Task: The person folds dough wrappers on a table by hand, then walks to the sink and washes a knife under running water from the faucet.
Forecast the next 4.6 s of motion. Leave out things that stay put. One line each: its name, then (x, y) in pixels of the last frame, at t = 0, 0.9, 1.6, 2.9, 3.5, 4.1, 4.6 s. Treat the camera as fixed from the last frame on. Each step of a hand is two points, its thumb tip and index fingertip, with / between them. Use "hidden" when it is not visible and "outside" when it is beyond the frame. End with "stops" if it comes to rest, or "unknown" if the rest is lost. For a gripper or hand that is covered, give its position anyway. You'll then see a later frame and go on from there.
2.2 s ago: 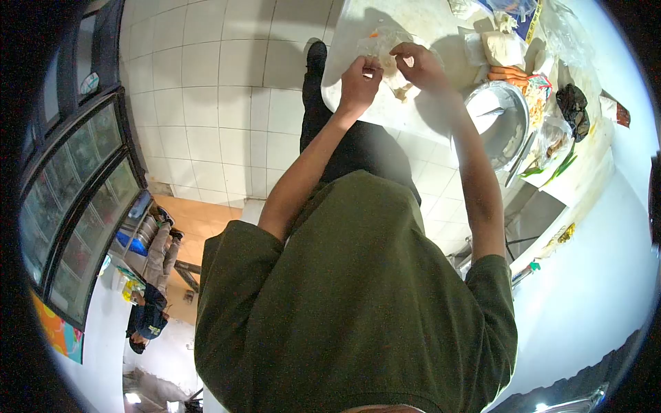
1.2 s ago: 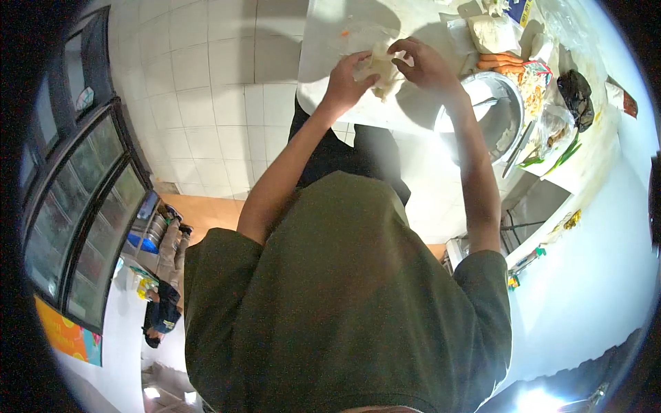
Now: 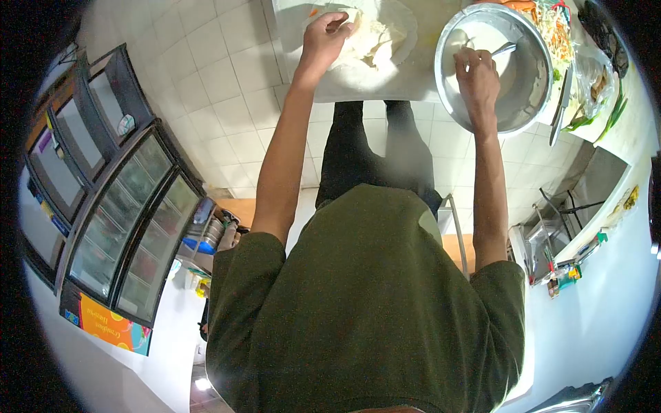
folded dough wrapper parcel: (367, 43) (362, 38) (353, 34) (368, 42) (372, 46) (370, 42) (372, 39)
left hand: (353, 25)/(345, 17) (328, 9)/(348, 16) (325, 14)/(349, 19) (397, 67)/(369, 32) (357, 30)/(362, 24) (358, 53)/(374, 35) (356, 52)/(378, 37)
right hand: (459, 57)/(465, 49) (477, 71)/(458, 58) (347, 48)/(351, 41) (396, 83)/(398, 72) (394, 64)/(399, 54) (381, 60)/(384, 39) (363, 54)/(392, 34)

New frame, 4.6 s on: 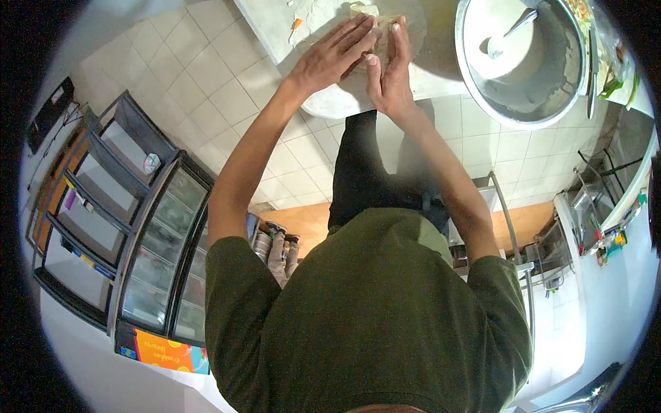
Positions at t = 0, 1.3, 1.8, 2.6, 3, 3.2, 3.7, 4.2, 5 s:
folded dough wrapper parcel: (376, 37) (382, 39) (380, 38) (379, 30) (377, 30) (381, 33) (373, 30) (363, 38) (351, 49)
left hand: (362, 55)/(381, 34) (361, 54)/(374, 35) (363, 56)/(377, 35) (373, 62)/(384, 36) (370, 66)/(371, 32) (372, 65)/(372, 33) (383, 71)/(371, 45) (384, 76)/(384, 61) (380, 77)/(370, 65)
right hand: (370, 58)/(397, 27) (387, 68)/(388, 43) (379, 64)/(413, 33) (381, 81)/(390, 43) (367, 92)/(379, 45) (368, 94)/(379, 52) (399, 70)/(383, 45) (392, 56)/(374, 44) (392, 50)/(375, 44)

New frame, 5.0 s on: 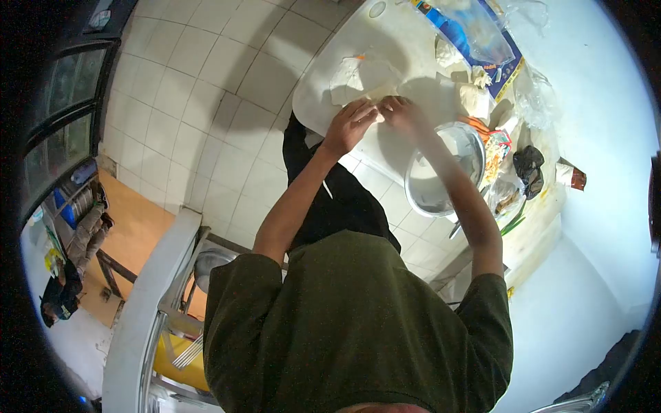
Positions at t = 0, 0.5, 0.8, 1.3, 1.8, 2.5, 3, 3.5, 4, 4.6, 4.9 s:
folded dough wrapper parcel: (374, 97) (385, 99) (387, 98) (388, 102) (387, 98) (386, 99) (389, 100) (385, 103) (387, 114) (402, 120) (411, 134)
left hand: (370, 123)/(375, 113) (380, 118)/(383, 107) (384, 102)/(384, 92) (385, 100)/(381, 90) (379, 100)/(383, 88) (377, 102)/(382, 98) (371, 110)/(379, 104) (381, 96)/(378, 90) (390, 107)/(391, 101) (407, 127)/(412, 111) (419, 125)/(418, 91)
right hand: (389, 117)/(384, 107) (383, 122)/(389, 123) (384, 112)/(385, 118) (387, 111)/(386, 119) (386, 105)/(384, 119) (379, 105)/(383, 117) (381, 103)/(384, 120) (385, 107)/(386, 119) (387, 120)/(381, 122) (391, 125)/(390, 117) (400, 137)/(398, 127)

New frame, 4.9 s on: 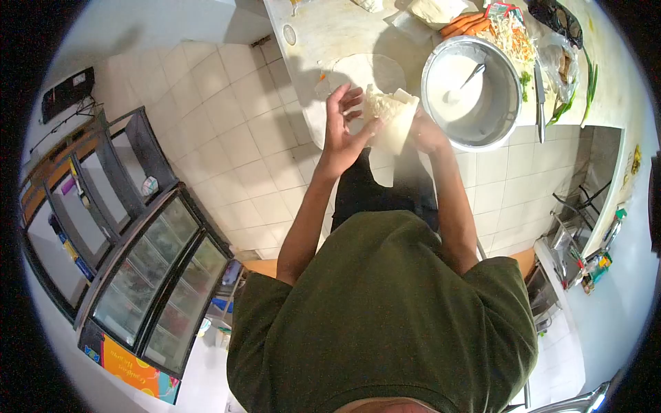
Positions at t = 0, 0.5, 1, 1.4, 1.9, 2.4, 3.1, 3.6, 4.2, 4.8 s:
folded dough wrapper parcel: (390, 117) (391, 121) (356, 107) (341, 84) (315, 30) (321, 35) stops
left hand: (377, 116)/(355, 87) (374, 120)/(388, 110) (339, 103)/(352, 92) (338, 88)/(341, 79) (326, 30)/(312, 26) (306, 22)/(308, 31) (301, 32)/(307, 34) (303, 30)/(309, 34) (309, 32)/(306, 38) (304, 30)/(298, 21)
right hand: (392, 120)/(384, 112) (401, 125)/(390, 121) (383, 95)/(381, 98) (353, 80)/(357, 81) (363, 43)/(366, 41) (327, 30)/(334, 28) (328, 29)/(337, 27) (330, 30)/(338, 27) (329, 28)/(336, 27) (369, 47)/(373, 41)

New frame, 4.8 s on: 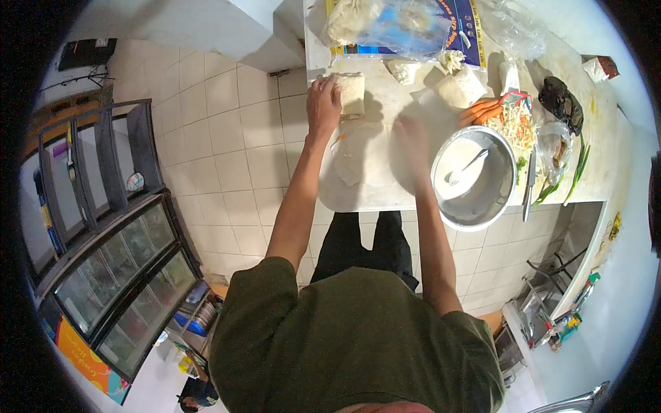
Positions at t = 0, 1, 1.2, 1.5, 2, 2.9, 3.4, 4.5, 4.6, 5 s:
left hand: (339, 87)/(335, 76) (345, 97)/(332, 81) (333, 103)/(316, 85) (291, 196)/(278, 189) (289, 261)/(287, 265) (363, 187)/(361, 179) (355, 179)/(352, 173) (337, 135)/(335, 132) (342, 142)/(343, 137) (437, 207)/(441, 191)
right hand: (397, 124)/(400, 117) (423, 184)/(422, 176) (427, 194)/(426, 184) (444, 211)/(442, 200) (468, 211)/(464, 201) (476, 249)/(473, 239) (474, 250)/(470, 239) (463, 270)/(460, 259) (462, 264)/(458, 252) (468, 246)/(464, 232)

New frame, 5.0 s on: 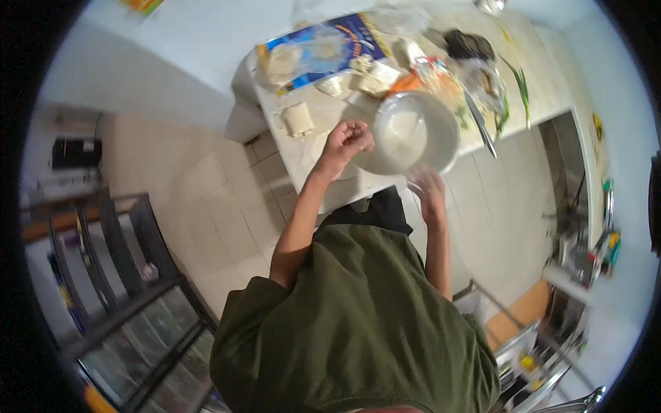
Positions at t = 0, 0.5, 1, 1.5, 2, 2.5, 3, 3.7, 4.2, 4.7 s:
thin round dough wrapper sheet: (322, 160) (322, 160) (322, 160) (322, 160) (322, 160) (330, 138) (345, 150) (351, 168) (342, 162) (337, 176)
left hand: (367, 139)/(365, 128) (451, 166)/(451, 153) (412, 128)/(403, 122) (334, 181)/(326, 180) (320, 148)/(302, 150) (330, 136)/(320, 134) (360, 182)/(363, 167) (326, 168)/(325, 154) (311, 170)/(306, 149) (314, 175)/(306, 160)
right hand: (425, 171)/(419, 166) (452, 166)/(445, 171) (458, 91)/(455, 96) (470, 99)/(464, 104) (503, 179)/(494, 179) (468, 178)/(458, 174) (380, 129)/(349, 134) (372, 144)/(358, 145) (367, 149)/(361, 130) (354, 159)/(346, 146)

